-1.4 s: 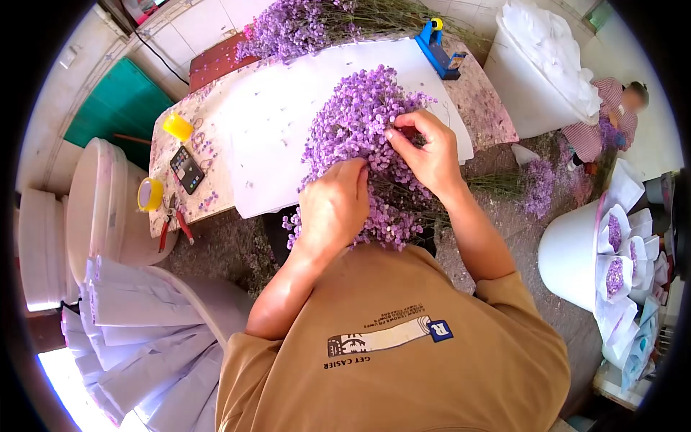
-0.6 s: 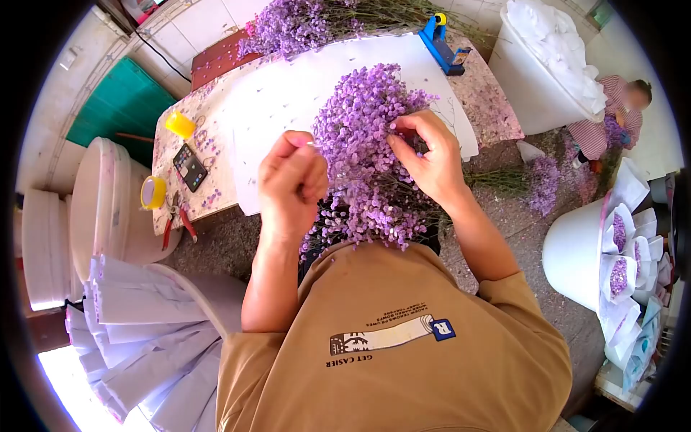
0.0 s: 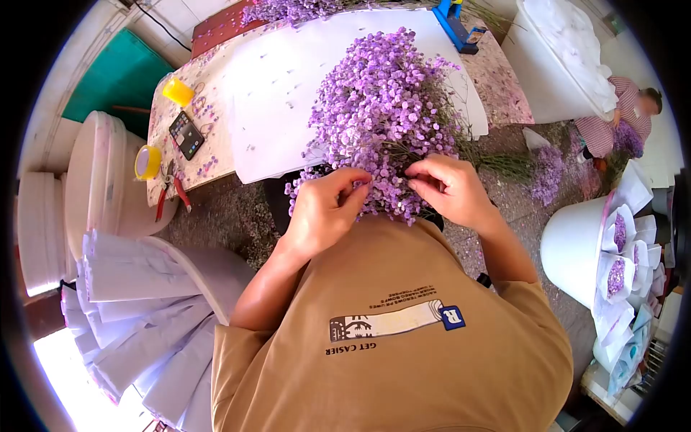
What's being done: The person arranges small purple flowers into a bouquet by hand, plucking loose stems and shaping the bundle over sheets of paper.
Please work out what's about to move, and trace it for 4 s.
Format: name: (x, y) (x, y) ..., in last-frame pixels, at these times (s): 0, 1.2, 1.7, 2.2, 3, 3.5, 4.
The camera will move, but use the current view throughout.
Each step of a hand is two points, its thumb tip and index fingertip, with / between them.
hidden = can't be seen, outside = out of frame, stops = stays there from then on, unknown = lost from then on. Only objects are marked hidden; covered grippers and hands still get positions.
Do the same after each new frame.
bouquet of small purple flowers: (378, 124) (394, 125) stops
left hand: (368, 192)/(369, 184) (371, 196)/(374, 192) (447, 170)/(444, 169) (443, 171)/(443, 169) (442, 182)/(440, 174) (435, 181)/(437, 171) (410, 164)/(417, 169)
right hand: (414, 186)/(415, 175) (482, 165)/(468, 155) (458, 170)/(452, 165) (453, 170)/(450, 167) (452, 169)/(449, 162) (445, 173)/(443, 166) (451, 166)/(448, 163)

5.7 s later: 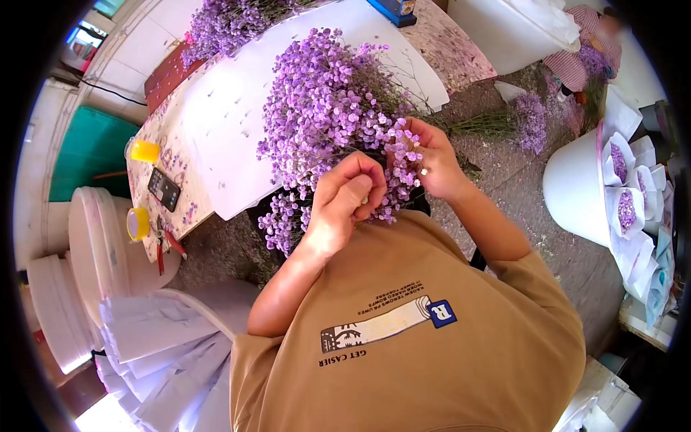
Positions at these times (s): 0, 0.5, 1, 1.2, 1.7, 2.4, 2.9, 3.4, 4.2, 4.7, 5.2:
left hand: (382, 188)/(379, 181) (386, 192)/(379, 189) (406, 197)/(401, 189) (404, 206)/(394, 187) (399, 184)/(395, 170) (383, 172)/(377, 163) (353, 183)/(364, 192) (398, 174)/(398, 157) (374, 169)/(382, 167) (401, 177)/(398, 169) (374, 152)/(379, 154)
right hand: (400, 138)/(392, 133) (399, 141)/(390, 130) (396, 137)/(393, 133) (392, 141)/(390, 140) (387, 151)/(386, 148) (386, 159)/(387, 154) (411, 142)/(404, 137) (402, 151)/(400, 142) (408, 138)/(405, 135) (403, 145)/(400, 137) (404, 160)/(398, 148)

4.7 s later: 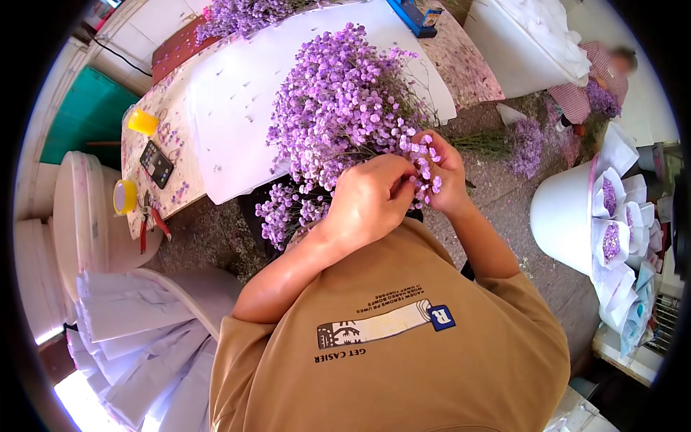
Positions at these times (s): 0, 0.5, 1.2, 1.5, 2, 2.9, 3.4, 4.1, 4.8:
bouquet of small purple flowers: (343, 121) (344, 122) (345, 129) (346, 129) (346, 134) (351, 134) stops
left hand: (411, 183)/(409, 175) (391, 154)/(393, 157) (374, 213)/(376, 202) (371, 216)/(375, 207) (345, 229)/(348, 226) (316, 212)/(325, 232) (360, 207)/(363, 196) (349, 205)/(345, 197) (310, 188)/(325, 200)
right hand: (415, 152)/(413, 144) (416, 167)/(410, 154) (416, 158)/(410, 151) (413, 156)/(409, 152) (416, 151)/(410, 148) (413, 163)/(402, 176) (384, 229)/(379, 222) (385, 234)/(384, 227) (384, 236)/(384, 229)

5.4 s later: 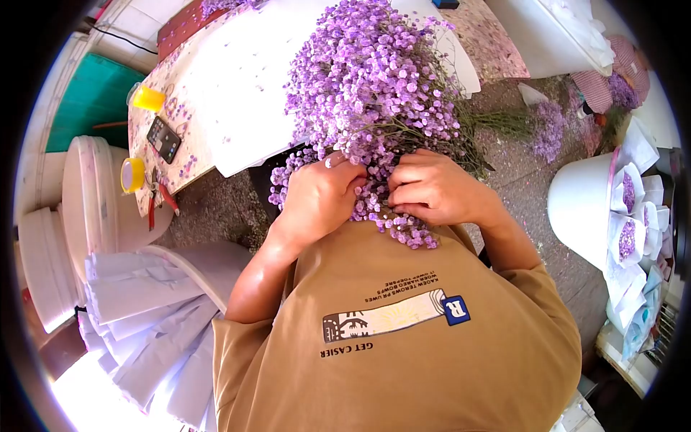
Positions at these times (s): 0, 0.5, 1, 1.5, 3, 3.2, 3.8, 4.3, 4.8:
bouquet of small purple flowers: (369, 106) (362, 112) (360, 108) (356, 108) (357, 110) (356, 111) (358, 111) (352, 111) (353, 108)
left hand: (360, 184)/(366, 171) (322, 200)/(321, 193) (333, 205)/(332, 196) (340, 209)/(337, 198) (290, 215)/(291, 210) (312, 219)/(311, 209) (317, 208)/(311, 202) (244, 161)/(262, 173) (241, 171)/(251, 171)
right hand: (403, 212)/(401, 205) (399, 209)/(396, 202) (387, 205)/(360, 187) (361, 207)/(361, 197) (357, 202)/(357, 190) (357, 203)/(357, 191) (358, 204)/(358, 193) stops

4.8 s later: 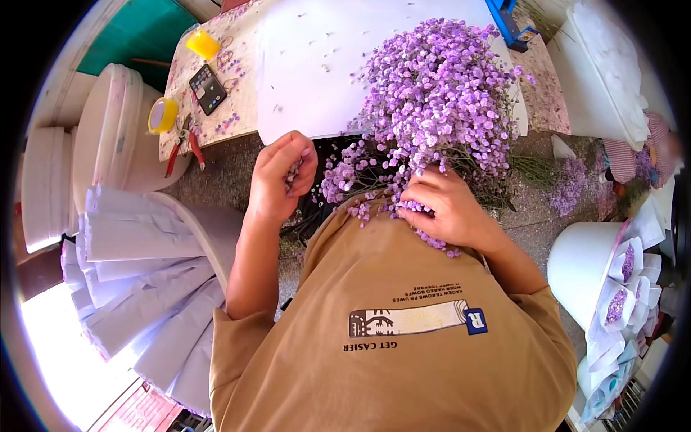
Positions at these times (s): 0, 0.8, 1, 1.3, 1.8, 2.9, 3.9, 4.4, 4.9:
bouquet of small purple flowers: (430, 119) (428, 120) (434, 116) (436, 103) (439, 98) (441, 101) (445, 98) (435, 115) (449, 127)
left hand: (306, 143)/(315, 146) (341, 87)/(348, 91) (401, 51)/(396, 51) (404, 40)/(405, 45) (414, 34)/(413, 38) (387, 1)/(389, 10) (425, 28)/(423, 29) (329, 203)/(317, 202) (420, 188)/(407, 111)
right hand: (405, 214)/(410, 203) (421, 212)/(417, 179) (450, 203)/(448, 173) (485, 158)/(487, 141) (482, 158)/(487, 144) (477, 160)/(483, 148) (479, 161)/(482, 147) (520, 102)/(523, 63) (496, 145)/(502, 85)

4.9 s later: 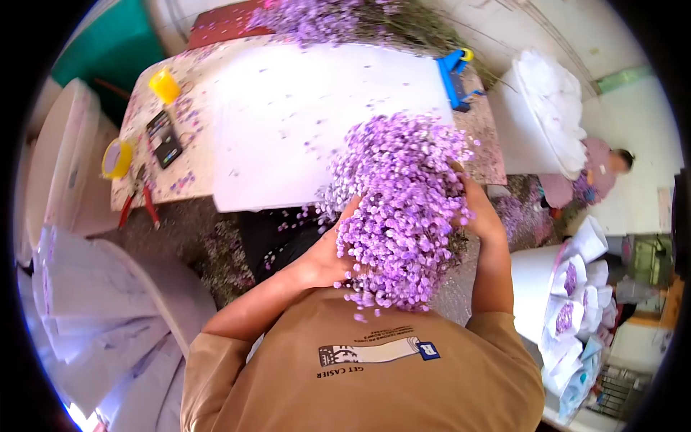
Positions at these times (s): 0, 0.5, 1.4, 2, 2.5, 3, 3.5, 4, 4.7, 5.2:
bouquet of small purple flowers: (399, 205) (365, 176) (375, 175) (392, 182) (385, 179) (381, 179) (378, 175) (384, 183) (388, 187) (387, 187)
left hand: (376, 265)/(365, 195) (274, 157)/(268, 119) (369, 237)/(380, 225) (419, 155)/(419, 151) (422, 181)/(418, 170) (407, 184)/(404, 178) (407, 234)/(402, 226) (396, 152)/(390, 145) (385, 142)/(376, 143) (389, 168)/(393, 157)
right hand: (440, 216)/(448, 160) (432, 203)/(460, 148) (429, 173)/(433, 161) (437, 190)/(438, 173) (435, 189)/(435, 174) (435, 184)/(436, 170) (433, 183)/(433, 171) (430, 191)/(428, 177) (418, 202)/(423, 192) (411, 208)/(418, 191)

